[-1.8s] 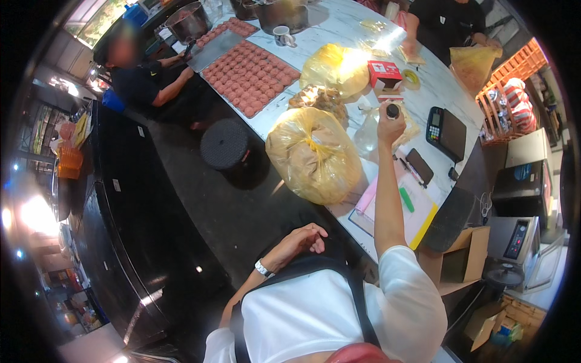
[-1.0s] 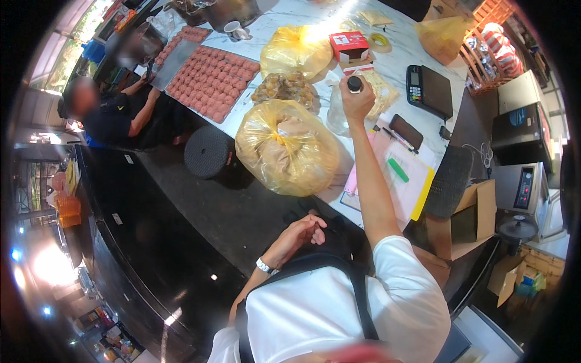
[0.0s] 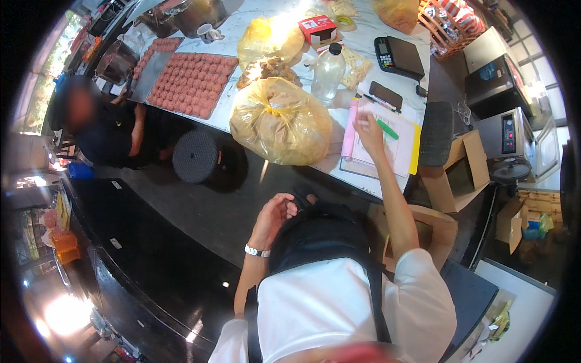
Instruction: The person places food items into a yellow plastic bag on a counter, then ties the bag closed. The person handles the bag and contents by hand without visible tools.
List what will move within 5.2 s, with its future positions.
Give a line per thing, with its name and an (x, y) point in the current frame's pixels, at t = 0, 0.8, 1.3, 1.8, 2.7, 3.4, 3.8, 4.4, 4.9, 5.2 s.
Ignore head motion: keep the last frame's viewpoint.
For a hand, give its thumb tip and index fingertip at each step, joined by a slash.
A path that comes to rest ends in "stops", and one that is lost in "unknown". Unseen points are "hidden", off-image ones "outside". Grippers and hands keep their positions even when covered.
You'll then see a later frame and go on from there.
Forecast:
large yellow plastic bag of food packets: (281, 122) (281, 122) (280, 121) (280, 122) (278, 121) (285, 123) (292, 122) (279, 122) stops
left hand: (279, 196)/(291, 199) (268, 194)/(274, 193) (269, 132)/(265, 121) (266, 127)/(262, 119) (271, 117)/(268, 112) (258, 118)/(255, 121) (250, 104)/(249, 104) (270, 121)/(272, 112) (274, 118)/(276, 111) (274, 117)/(275, 111)
right hand: (353, 122)/(357, 113) (366, 94)/(363, 91) (343, 83)/(352, 66) (339, 75)/(345, 70) (282, 122)/(283, 114) (266, 122)/(271, 115) (262, 120)/(265, 115) (283, 121)/(286, 117) (274, 120)/(279, 117) (279, 119)/(283, 119)

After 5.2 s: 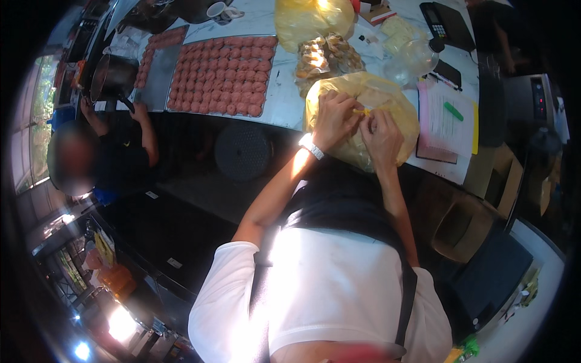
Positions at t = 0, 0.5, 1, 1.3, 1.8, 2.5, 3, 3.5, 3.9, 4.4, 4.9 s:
left hand: (359, 116)/(359, 109) (357, 115)/(358, 109) (360, 116)/(359, 111) (358, 116)/(359, 111) (358, 118)/(361, 113) (356, 117)/(359, 109) (362, 118)/(356, 111) (360, 117)/(358, 111) (362, 122)/(358, 116) (364, 120)/(361, 114) (367, 125)/(378, 111)
right hand: (366, 118)/(373, 120) (366, 123)/(372, 127) (363, 119)/(370, 119) (364, 120)/(368, 117) (366, 127)/(369, 125) (373, 129)/(378, 123) (367, 121)/(372, 117) (366, 123)/(371, 124) (370, 130)/(374, 130) (370, 121)/(374, 120) (378, 120)/(372, 120)

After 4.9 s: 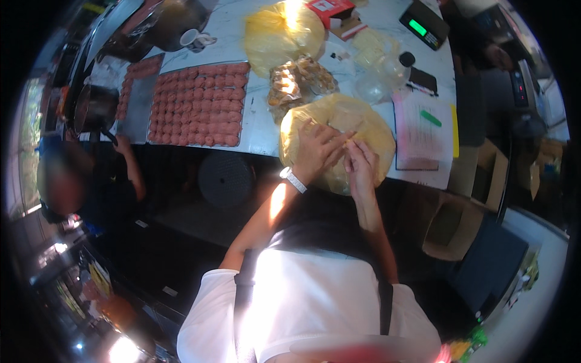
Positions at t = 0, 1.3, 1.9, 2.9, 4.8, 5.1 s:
left hand: (341, 148)/(352, 133) (354, 144)/(348, 136) (343, 143)/(338, 139) (333, 143)/(333, 125) (269, 130)/(276, 127) (271, 133)/(279, 131)
right hand: (351, 143)/(346, 142) (360, 143)/(361, 139) (346, 140)/(345, 141) (339, 144)/(340, 135) (370, 149)/(370, 129) (391, 138)/(376, 123)

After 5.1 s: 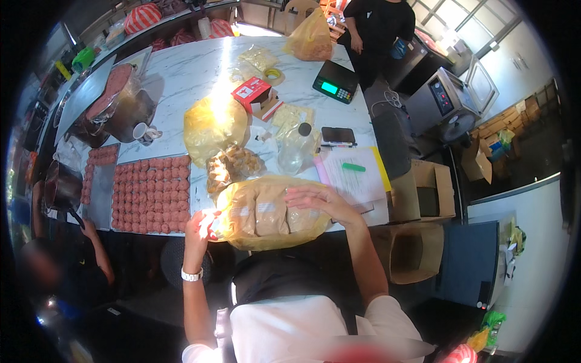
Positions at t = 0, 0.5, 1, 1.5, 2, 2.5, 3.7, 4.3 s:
clear labeled packet of pale food: (295, 123) (295, 123) (294, 130) (300, 128) (360, 141) (257, 212) (253, 197) hidden
left hand: (210, 216)/(217, 214) (240, 224)/(232, 218) (243, 227)/(228, 221) (235, 237)/(236, 229) (233, 227)/(222, 210) (226, 231)/(218, 206) (237, 221)/(236, 208) (280, 198)/(274, 190)
right hand: (304, 199)/(291, 190) (338, 143)/(333, 142) (296, 141)/(303, 128) (302, 133)/(305, 129) (375, 147)/(370, 140) (258, 209)/(262, 199) (244, 199)/(243, 178) (243, 221)/(239, 198)

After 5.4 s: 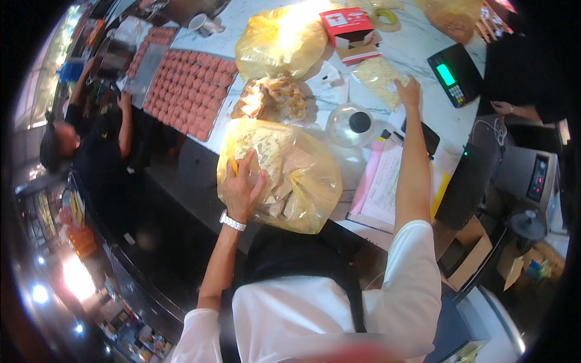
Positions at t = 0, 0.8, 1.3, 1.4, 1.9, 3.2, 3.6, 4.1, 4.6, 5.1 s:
large yellow plastic bag of food packets: (280, 175) (270, 177) (276, 175) (273, 175) (285, 169) (278, 174) (277, 192) (270, 194) stops
clear labeled packet of pale food: (381, 81) (400, 88) (408, 271) (310, 299) (285, 208) (235, 263) stops
left hand: (262, 172)/(252, 150) (279, 210)/(270, 186) (332, 249)/(344, 224) (332, 254)/(345, 233) (321, 254)/(339, 238) (322, 263)/(336, 250) (238, 179)/(220, 163) (212, 182)/(217, 182) (215, 204)/(218, 205) (209, 155)/(212, 155)
right hand: (392, 81)/(407, 73) (406, 86)/(418, 85) (467, 234)/(444, 209) (407, 240)/(379, 219) (324, 190)/(331, 175) (344, 215)/(349, 211) (350, 217)/(343, 217) (332, 225)/(342, 211) (325, 253)/(320, 241) (336, 216)/(334, 205)

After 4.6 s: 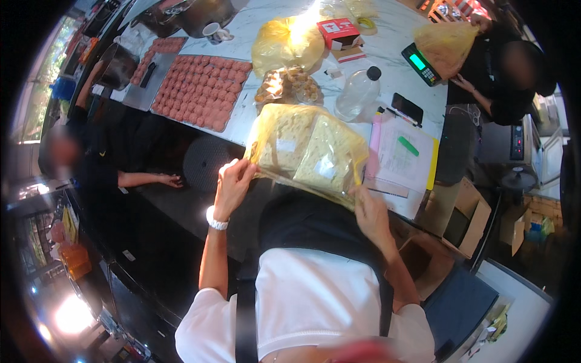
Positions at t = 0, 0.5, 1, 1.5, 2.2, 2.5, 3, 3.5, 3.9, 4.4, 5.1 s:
large yellow plastic bag of food packets: (307, 152) (311, 139) (307, 141) (304, 147) (307, 142) (302, 142) (305, 142) stops
left hand: (253, 163)/(252, 168) (256, 107)/(255, 111) (246, 110)/(248, 118) (244, 119)/(250, 125) (292, 135)/(294, 124) (291, 131)/(292, 123) (305, 137)/(308, 133) (303, 144)/(310, 139) (307, 142)/(307, 138) (306, 139)/(308, 138) (309, 133)/(307, 133)
right hand: (359, 202)/(353, 189) (368, 152)/(366, 139) (372, 144)/(366, 131) (370, 160)/(364, 142) (340, 168)/(353, 124) (335, 140)/(334, 133) (312, 133)/(313, 130) (310, 139)/(310, 130) (313, 146)/(317, 140) (298, 143)/(297, 143) (298, 147)/(299, 142)

